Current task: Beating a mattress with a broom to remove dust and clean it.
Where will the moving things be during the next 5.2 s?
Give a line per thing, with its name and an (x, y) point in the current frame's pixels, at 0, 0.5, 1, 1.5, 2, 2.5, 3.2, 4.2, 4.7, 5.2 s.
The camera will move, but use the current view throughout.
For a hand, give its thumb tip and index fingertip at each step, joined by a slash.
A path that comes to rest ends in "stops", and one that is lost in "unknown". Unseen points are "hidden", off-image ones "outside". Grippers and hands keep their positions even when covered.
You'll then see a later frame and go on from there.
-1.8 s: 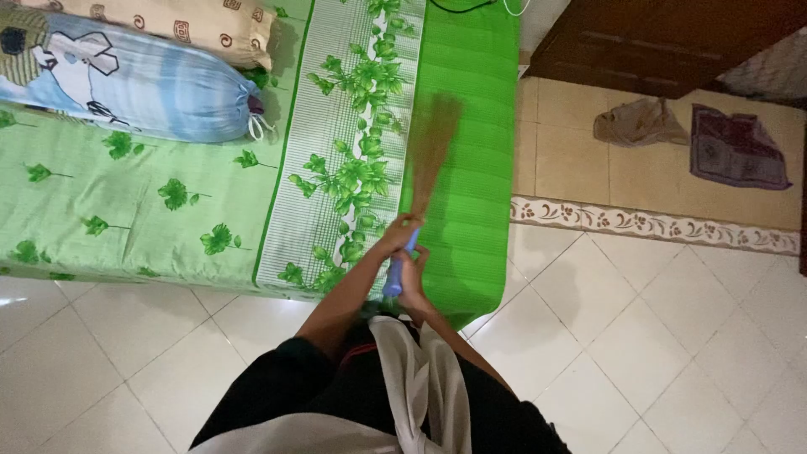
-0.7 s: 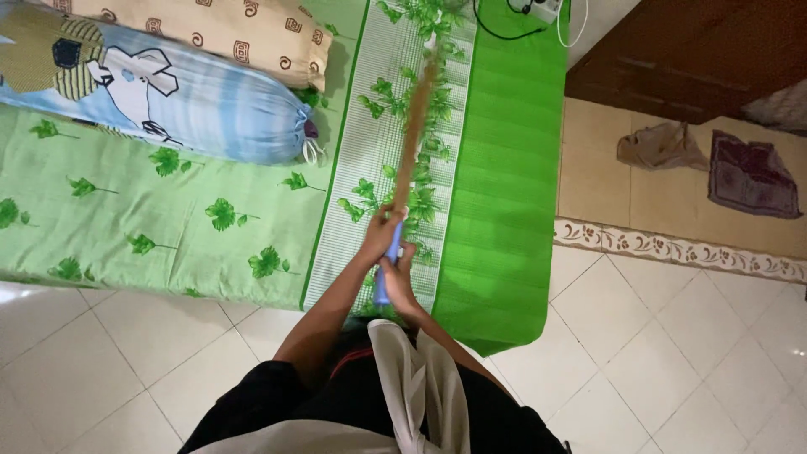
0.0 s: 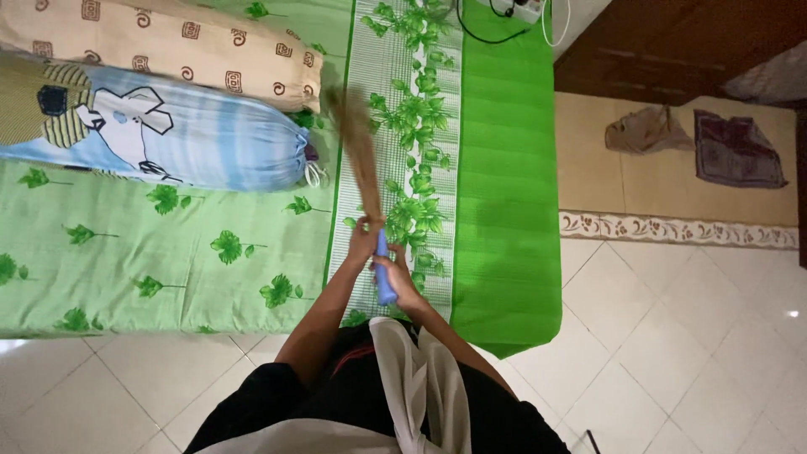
stick broom with blue handle: (369, 197) (372, 200) (479, 228) (503, 224) (546, 246) (486, 214) (365, 190) (418, 193) (533, 224) (480, 228)
left hand: (383, 216)/(373, 214) (384, 219)/(374, 217) (491, 251)/(474, 245) (513, 255)/(495, 246) (540, 263)/(523, 253) (484, 239)/(468, 229) (385, 216)/(369, 211) (436, 220)/(415, 210) (535, 256)/(519, 240) (495, 265)/(479, 259)
right hand: (375, 256)/(384, 245) (381, 261)/(388, 247) (478, 289)/(483, 279) (504, 297)/(510, 283) (516, 293)/(527, 287) (471, 282)/(480, 268) (380, 257)/(385, 243) (429, 253)/(431, 244) (512, 277)/(520, 272) (477, 295)/(484, 288)

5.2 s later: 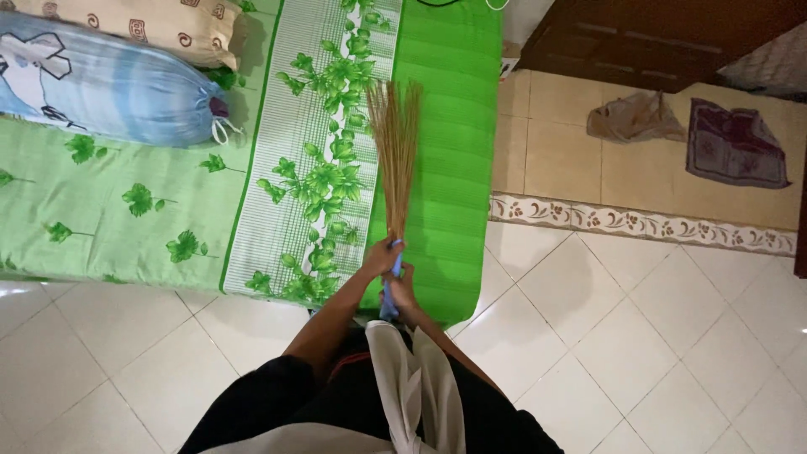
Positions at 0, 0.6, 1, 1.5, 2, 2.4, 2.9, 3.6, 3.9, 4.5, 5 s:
stick broom with blue handle: (396, 202) (370, 187) (299, 198) (265, 225) (289, 250) (345, 273) (371, 292) (439, 330) (366, 308) (283, 335) (302, 300)
left hand: (406, 240)/(397, 234) (374, 236)/(370, 222) (312, 239)/(306, 223) (282, 258)/(281, 247) (302, 287)/(305, 274) (342, 303)/(341, 283) (372, 317)/(369, 300) (426, 351)/(427, 340) (374, 326)/(366, 309) (308, 338)/(316, 338) (315, 316)/(324, 329)
right hand: (384, 269)/(397, 263) (346, 265)/(363, 255) (287, 272)/(304, 257) (257, 297)/(276, 279) (265, 330)/(287, 316) (307, 342)/(329, 330) (336, 364)/(357, 348) (369, 368)/(391, 358) (349, 384)/(367, 363) (324, 403)/(327, 373) (300, 378)/(312, 351)

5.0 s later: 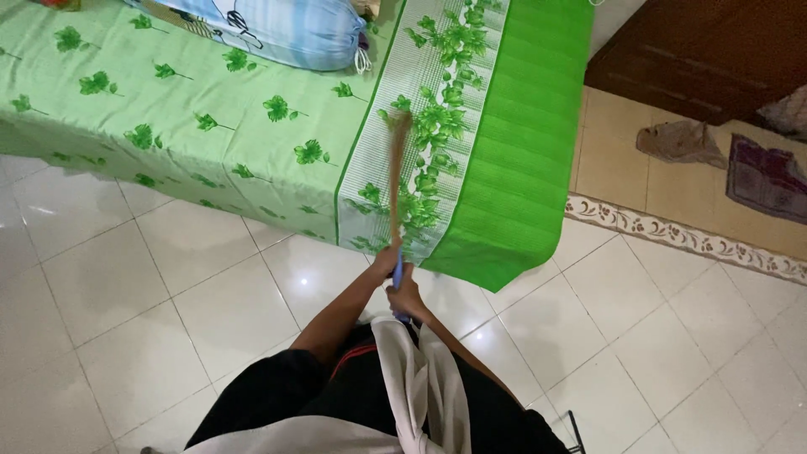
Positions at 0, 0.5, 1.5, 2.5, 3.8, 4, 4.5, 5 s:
stick broom with blue handle: (395, 218) (349, 189) (307, 113) (360, 70) (322, 26) (305, 54) (300, 71) (299, 93)
left hand: (402, 237)/(406, 253) (370, 221)/(367, 230) (338, 163)/(316, 157) (353, 132)/(349, 126) (303, 96)/(300, 91) (301, 111)/(296, 107) (300, 130)/(299, 124) (302, 161)/(305, 144)
right hand: (389, 286)/(400, 264) (358, 271)/(370, 250) (336, 192)/(337, 188) (354, 155)/(345, 157) (295, 120)/(296, 121) (292, 133)/(294, 138) (291, 151)/(297, 149) (305, 190)/(313, 188)

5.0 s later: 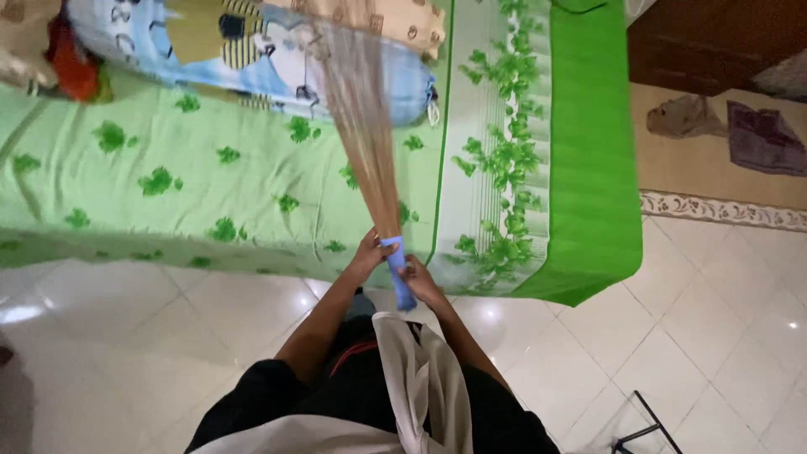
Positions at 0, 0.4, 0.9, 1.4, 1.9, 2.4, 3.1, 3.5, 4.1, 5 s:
stick broom with blue handle: (375, 170) (388, 222) (329, 269) (311, 262) (299, 243) (248, 239) (258, 222) (177, 223) (206, 185) (104, 237)
left hand: (398, 244)/(390, 222) (410, 280)/(403, 267) (374, 289)/(382, 303) (345, 295)/(348, 299) (320, 294)/(319, 290) (289, 289)/(279, 284) (292, 280)/(286, 276) (251, 261)/(233, 257) (265, 230)/(247, 228) (189, 226)/(189, 231)
right hand: (396, 268)/(399, 260) (404, 303)/(408, 296) (373, 344)/(371, 309) (331, 341)/(336, 313) (293, 335)/(310, 309) (281, 336)/(290, 307) (272, 324)/(291, 292) (260, 306)/(259, 276) (269, 270)/(270, 241) (211, 265)/(194, 239)

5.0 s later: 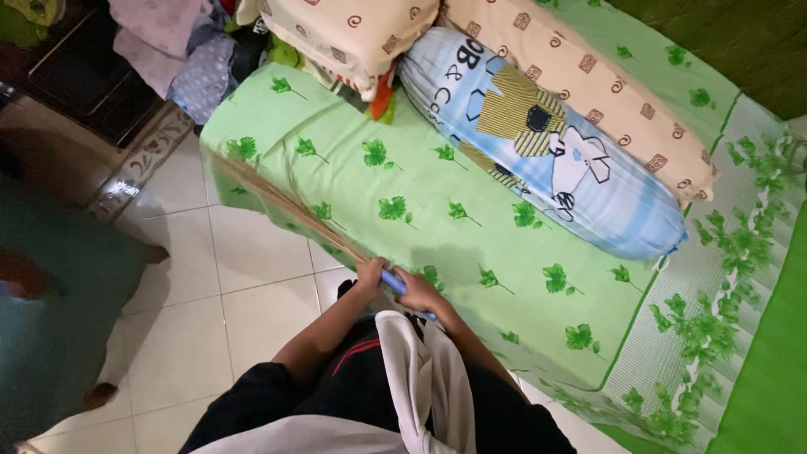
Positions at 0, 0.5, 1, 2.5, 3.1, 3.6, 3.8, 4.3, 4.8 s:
stick broom with blue handle: (325, 236) (287, 213) (348, 100) (385, 88) (379, 89) (373, 68) (367, 47) (376, 18) outside
left hand: (387, 251)/(384, 255) (348, 229)/(346, 234) (362, 142)/(345, 135) (402, 157)/(394, 153) (400, 155)/(389, 157) (387, 137)/(376, 132) (381, 120)/(375, 112) (373, 103)/(370, 97) (375, 66)/(375, 65)
right hand: (397, 299)/(391, 268) (356, 274)/(348, 243) (360, 174)/(355, 182) (403, 170)/(395, 191) (404, 171)/(397, 193) (387, 155)/(376, 172) (378, 143)/(365, 160) (367, 119)/(355, 134) (366, 80)/(357, 98)

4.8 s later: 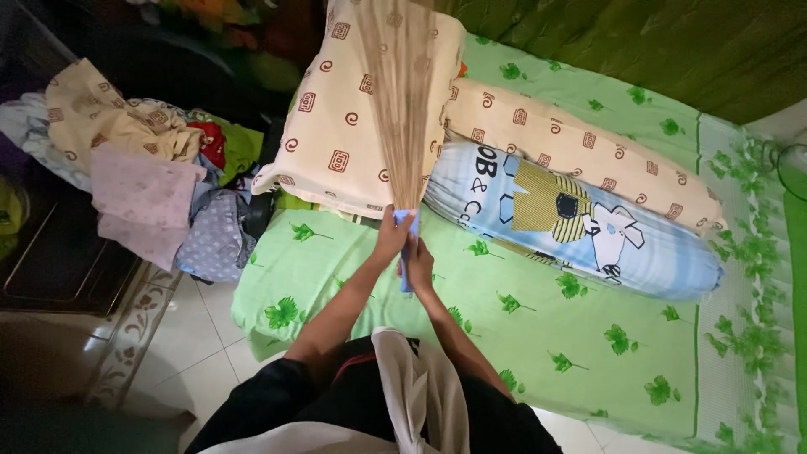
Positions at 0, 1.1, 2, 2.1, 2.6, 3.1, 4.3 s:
stick broom with blue handle: (402, 149) (397, 119) (421, 120) (425, 121) (420, 132) (407, 160) (401, 259)
left hand: (411, 213)/(405, 207) (408, 176)/(400, 173) (429, 179)/(413, 169) (430, 180)/(415, 171) (429, 194)/(423, 193) (426, 230)/(419, 226) (445, 312)/(435, 306)
right hand: (413, 233)/(403, 248) (409, 188)/(398, 208) (428, 190)/(415, 208) (428, 193)/(414, 206) (431, 210)/(419, 226) (432, 246)/(422, 264) (459, 328)/(451, 343)

